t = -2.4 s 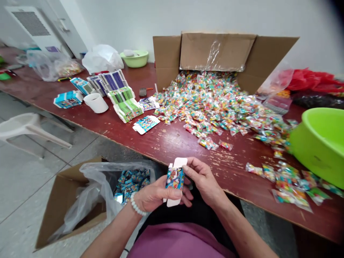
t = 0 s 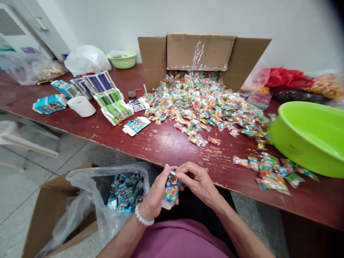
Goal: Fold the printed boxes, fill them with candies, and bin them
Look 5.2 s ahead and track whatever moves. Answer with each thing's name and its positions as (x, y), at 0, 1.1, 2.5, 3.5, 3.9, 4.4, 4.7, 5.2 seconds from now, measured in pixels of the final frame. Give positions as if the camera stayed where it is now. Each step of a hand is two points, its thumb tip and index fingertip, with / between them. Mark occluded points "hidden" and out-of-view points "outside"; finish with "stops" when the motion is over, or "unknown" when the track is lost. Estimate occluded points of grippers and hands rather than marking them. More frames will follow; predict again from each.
blue printed candy box: (171, 190) (163, 206) (173, 193) (167, 192) (167, 192) (137, 192) hidden hidden
left hand: (170, 166)/(180, 169) (167, 199)/(166, 195) (177, 181)/(180, 182) (169, 171)/(174, 175) (165, 170)/(178, 172) (141, 175)/(145, 173) (132, 140)/(128, 134) (141, 132)/(137, 132)
right hand: (177, 175)/(177, 179) (213, 141)/(216, 141) (174, 183)/(174, 176) (175, 182)/(172, 183) (172, 180)/(173, 184) (165, 187)/(171, 160) (182, 165)/(181, 156) (182, 163)/(181, 155)

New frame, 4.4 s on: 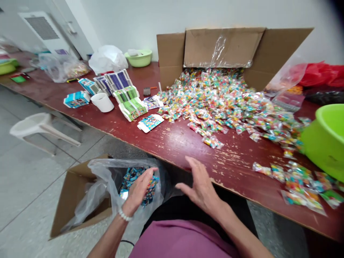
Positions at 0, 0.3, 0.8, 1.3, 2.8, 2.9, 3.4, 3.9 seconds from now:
blue printed candy box: (150, 123) (150, 123) (150, 121) (188, 190) (194, 185) (193, 188) (184, 192) (185, 188)
left hand: (154, 171)/(157, 169) (146, 136)/(142, 129) (154, 129)/(150, 128) (195, 200)/(201, 199) (193, 178)/(189, 169) (192, 179)/(191, 174) (184, 170)/(192, 176) (184, 165)/(196, 172)
right hand: (178, 185)/(185, 159) (194, 165)/(194, 156) (195, 163)/(195, 155) (192, 168)/(188, 162) (199, 168)/(196, 170) (198, 170)/(198, 173) (194, 174)/(190, 176) (189, 174)/(190, 175)

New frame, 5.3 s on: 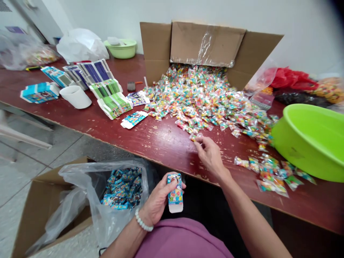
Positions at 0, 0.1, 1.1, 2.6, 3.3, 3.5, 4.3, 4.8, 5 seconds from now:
blue printed candy box: (175, 191) (175, 196) (170, 186) (165, 195) (159, 192) (154, 187) (121, 188) hidden hidden
clear candy packet: (195, 138) (197, 138) (181, 178) hidden hidden hidden hidden hidden hidden
left hand: (179, 182)/(179, 179) (179, 189)/(178, 186) (175, 192)/(176, 180) (169, 173)/(177, 169) (162, 174)/(167, 170) (154, 170)/(160, 166) (130, 174)/(131, 169) (137, 123)/(131, 119) (139, 127)/(132, 122)
right hand: (193, 144)/(192, 144) (197, 139)/(197, 137) (185, 173)/(187, 163) (172, 183)/(173, 185) (159, 197)/(159, 182) (151, 207)/(153, 171) (159, 185)/(163, 154) (175, 161)/(174, 154) (175, 161)/(174, 154)

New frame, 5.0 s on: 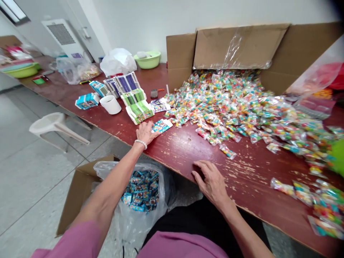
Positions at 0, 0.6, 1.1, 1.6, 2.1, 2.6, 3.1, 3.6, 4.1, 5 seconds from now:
blue printed candy box: (161, 126) (164, 132) (193, 204) (201, 191) (198, 191) (199, 211) (197, 216) (198, 214) (197, 212) (195, 202)
left hand: (160, 132)/(154, 127) (166, 138)/(160, 139) (204, 223)/(209, 213) (219, 217)/(212, 211) (204, 195)/(195, 178) (198, 192)/(194, 186) (194, 192)/(192, 184) (194, 187)/(206, 192) (196, 188)/(202, 179) (192, 181)/(201, 174)
right hand: (195, 171)/(194, 164) (196, 171)/(196, 163) (196, 186)/(190, 178) (189, 190)/(190, 186) (203, 183)/(199, 171) (204, 183)/(201, 185) (204, 190)/(203, 190) (203, 190)/(202, 192) (202, 195)/(201, 200) (202, 184)/(198, 187)

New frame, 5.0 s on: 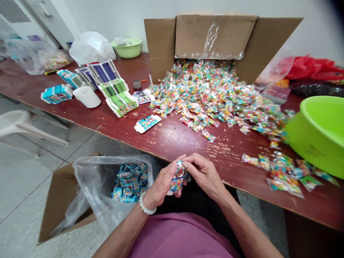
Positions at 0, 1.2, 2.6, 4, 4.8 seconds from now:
blue printed candy box: (177, 179) (178, 180) (166, 177) (171, 190) (171, 190)
clear candy packet: (209, 135) (209, 135) (188, 172) hidden hidden
left hand: (175, 163)/(184, 158) (185, 174)/(185, 159) (169, 176)/(167, 171) (173, 173)/(178, 169) (171, 167)/(181, 164)
right hand: (184, 164)/(181, 167) (181, 167)/(177, 169) (194, 172)/(190, 168) (179, 173)/(179, 168) (175, 178)/(174, 178)

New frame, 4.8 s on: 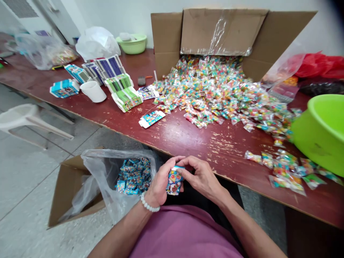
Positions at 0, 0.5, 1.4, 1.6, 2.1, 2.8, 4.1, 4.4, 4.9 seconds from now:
blue printed candy box: (152, 118) (152, 118) (152, 118) (153, 116) (165, 134) (172, 165) (178, 185) (187, 188) (183, 178)
left hand: (175, 159)/(184, 157) (173, 162)/(180, 156) (149, 124)/(143, 117) (153, 121)/(147, 117) (163, 135)/(157, 138) (185, 188)/(187, 173) (187, 211)/(187, 193) (193, 220)/(190, 199) (193, 181)/(192, 184)
right hand: (178, 169)/(177, 170) (171, 185)/(172, 168) (185, 150)/(184, 145) (185, 150)/(182, 146) (189, 144)/(191, 136) (168, 167)/(169, 155) (183, 183)/(185, 183) (188, 193)/(190, 197) (186, 174)/(185, 174)

